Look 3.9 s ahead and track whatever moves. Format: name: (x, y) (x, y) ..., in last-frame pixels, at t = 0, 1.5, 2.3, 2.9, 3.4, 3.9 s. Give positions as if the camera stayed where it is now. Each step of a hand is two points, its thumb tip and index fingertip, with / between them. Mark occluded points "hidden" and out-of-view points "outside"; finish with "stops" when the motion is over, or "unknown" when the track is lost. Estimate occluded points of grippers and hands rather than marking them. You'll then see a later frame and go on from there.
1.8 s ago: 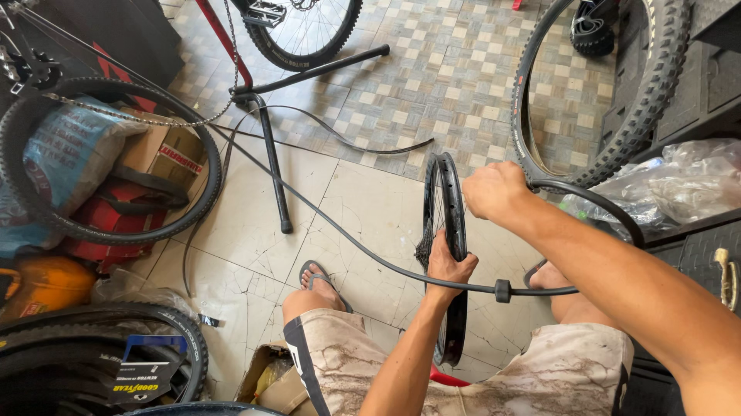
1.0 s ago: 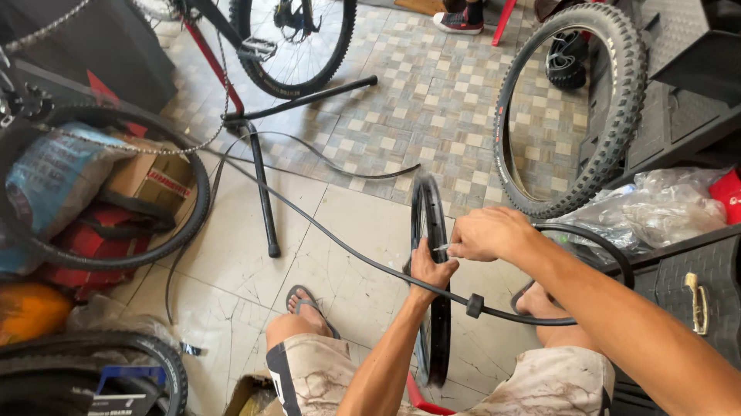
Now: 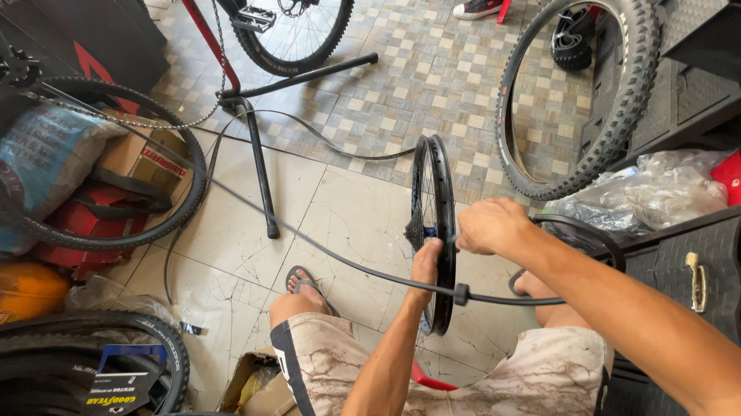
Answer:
metal air blow gun with black hose: (486, 231) (481, 255) (482, 251) (476, 255) (479, 257) (482, 229)
left hand: (437, 241)/(444, 247) (438, 265)/(445, 244) (417, 239)/(430, 245) (430, 258)/(423, 251) (423, 249)/(419, 253) (441, 237)/(411, 219)
right hand: (463, 245)/(475, 241) (461, 267)/(480, 265) (461, 266)/(481, 263) (454, 268)/(474, 264) (456, 269)/(477, 266) (459, 237)/(473, 237)

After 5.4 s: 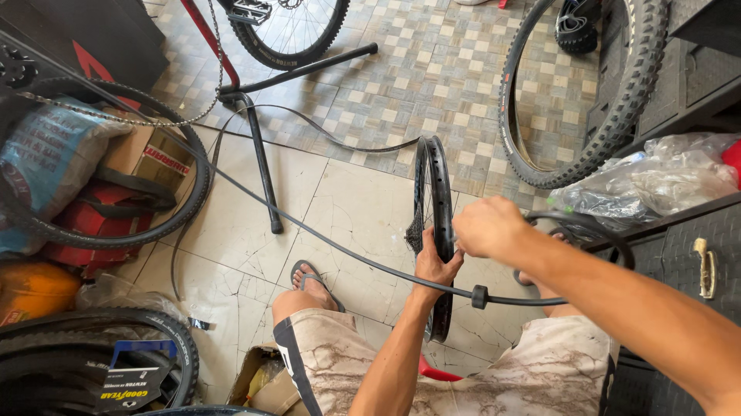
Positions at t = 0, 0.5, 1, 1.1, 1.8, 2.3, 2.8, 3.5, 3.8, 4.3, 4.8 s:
black bicycle wheel without tire: (433, 233) (434, 235) (432, 235) (433, 235) (436, 268) (436, 242) (435, 240) (437, 238) (433, 237) (435, 228) (436, 223)
metal air blow gun with black hose: (484, 229) (485, 239) (486, 234) (486, 241) (486, 224) (488, 226) (482, 226) (578, 281) (593, 296) (585, 292) (591, 291)
left hand: (462, 252)/(438, 229) (461, 248)/(436, 226) (458, 250)/(436, 226) (458, 249)/(435, 225) (459, 229)/(429, 209) (457, 265)/(442, 245) (457, 269)/(445, 248) (453, 269)/(443, 253) (454, 269)/(441, 256) (455, 243)/(431, 211) (456, 227)/(434, 199)
right hand: (469, 243)/(481, 240) (471, 245)/(480, 246) (473, 242)/(480, 242) (472, 249)/(483, 247) (467, 237)/(483, 232) (462, 243)/(476, 235) (458, 241)/(473, 235) (567, 270)/(563, 277) (597, 286)/(579, 294) (595, 278)/(571, 285) (602, 279)/(576, 283)

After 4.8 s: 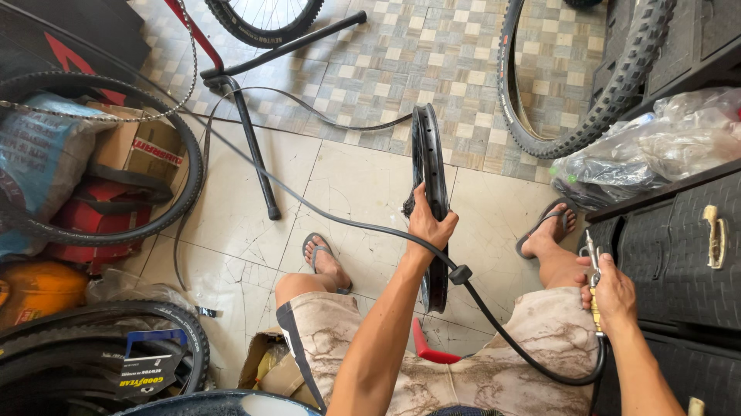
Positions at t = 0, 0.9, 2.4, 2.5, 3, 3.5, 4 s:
black bicycle wheel without tire: (428, 208) (436, 230) (439, 228) (437, 228) (432, 250) (433, 221) (438, 214)
metal air blow gun with black hose: (594, 268) (493, 229) (504, 231) (498, 242) (498, 224) (500, 220) (492, 216)
left hand: (449, 211)/(425, 183) (464, 267)/(445, 239) (469, 266)/(451, 236) (468, 266)/(451, 235) (466, 234)/(421, 202) (455, 226)/(433, 201) (455, 254)/(441, 223)
right hand: (606, 256)/(579, 261) (468, 236)/(484, 227) (477, 246)/(499, 246) (473, 260)/(493, 253) (468, 237)/(489, 231) stops

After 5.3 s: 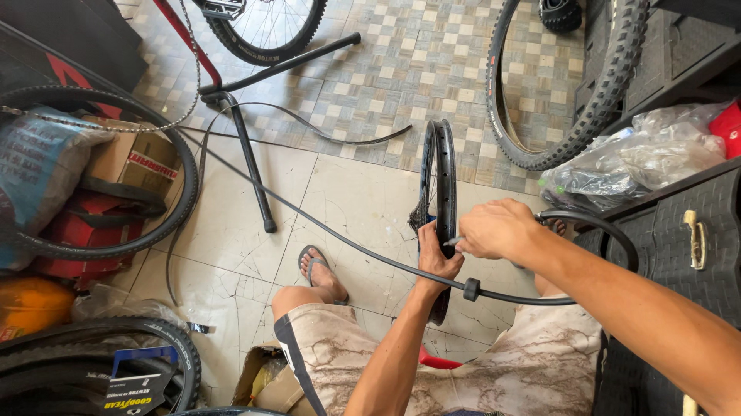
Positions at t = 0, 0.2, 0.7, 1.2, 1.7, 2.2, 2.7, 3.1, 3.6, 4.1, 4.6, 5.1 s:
metal air blow gun with black hose: (485, 231) (493, 237) (497, 213) (497, 194) (505, 191) (502, 229) (504, 218) (505, 225) (505, 230) (496, 221) (499, 221) (500, 204)
left hand: (456, 251)/(441, 219) (462, 248)/(442, 215) (469, 239)/(435, 228) (459, 230)/(435, 209) (458, 191)/(437, 182) (454, 232)/(441, 233) (462, 259)/(448, 260) (463, 258)/(451, 256) (465, 255)/(451, 255) (464, 255)/(450, 254) (465, 255)/(451, 253) (471, 257)/(449, 264)
right hand: (464, 250)/(483, 246) (477, 260)/(498, 256) (473, 230)/(487, 222) (467, 209)/(481, 202) (478, 196)/(499, 193) (476, 248)/(493, 243) (476, 231)/(494, 229) (484, 245)/(501, 238) (483, 248)/(498, 243) (471, 231)/(490, 231) (474, 234)/(492, 230) (479, 214)/(496, 214)

